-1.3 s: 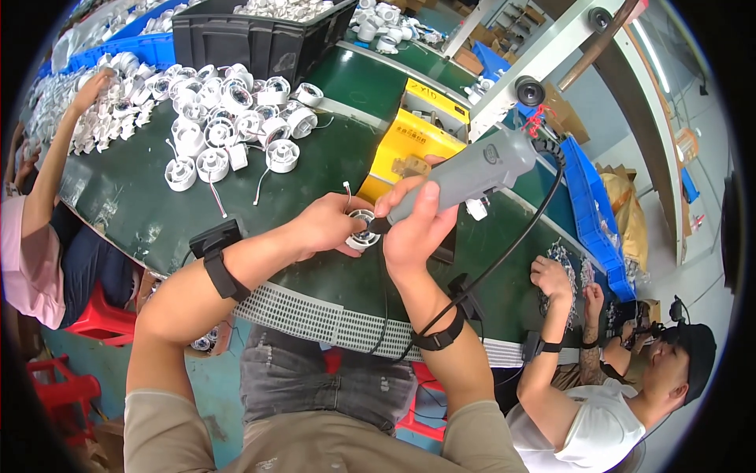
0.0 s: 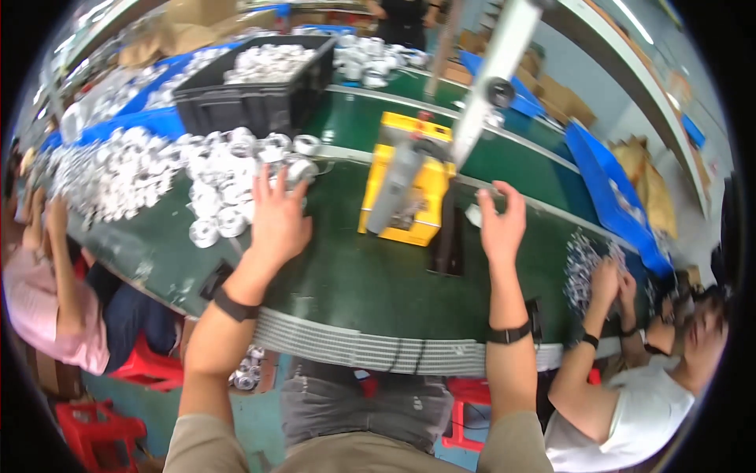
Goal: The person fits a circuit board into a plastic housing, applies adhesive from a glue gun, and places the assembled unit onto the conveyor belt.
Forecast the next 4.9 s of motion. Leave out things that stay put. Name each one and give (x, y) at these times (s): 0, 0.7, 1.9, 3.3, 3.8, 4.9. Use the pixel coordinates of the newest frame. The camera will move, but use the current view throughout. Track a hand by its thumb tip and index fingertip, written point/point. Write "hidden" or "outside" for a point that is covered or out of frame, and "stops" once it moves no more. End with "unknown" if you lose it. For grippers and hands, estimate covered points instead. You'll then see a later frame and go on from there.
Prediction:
round white plastic housing: hidden hidden (363, 253) (361, 238) (378, 253) (368, 262)
small blue circuit board: hidden hidden (400, 271) (398, 256) (383, 259) (369, 263)
left hand: (302, 215)/(304, 180) (374, 262)/(374, 260) (354, 220)/(381, 233) (352, 225)/(368, 211) (370, 249)/(389, 220) (371, 260)/(380, 245)
right hand: (484, 195)/(499, 185) (474, 207)/(485, 212) (391, 255)/(387, 258) (399, 255)/(399, 232) (389, 264)/(389, 250) (379, 207)/(405, 169)

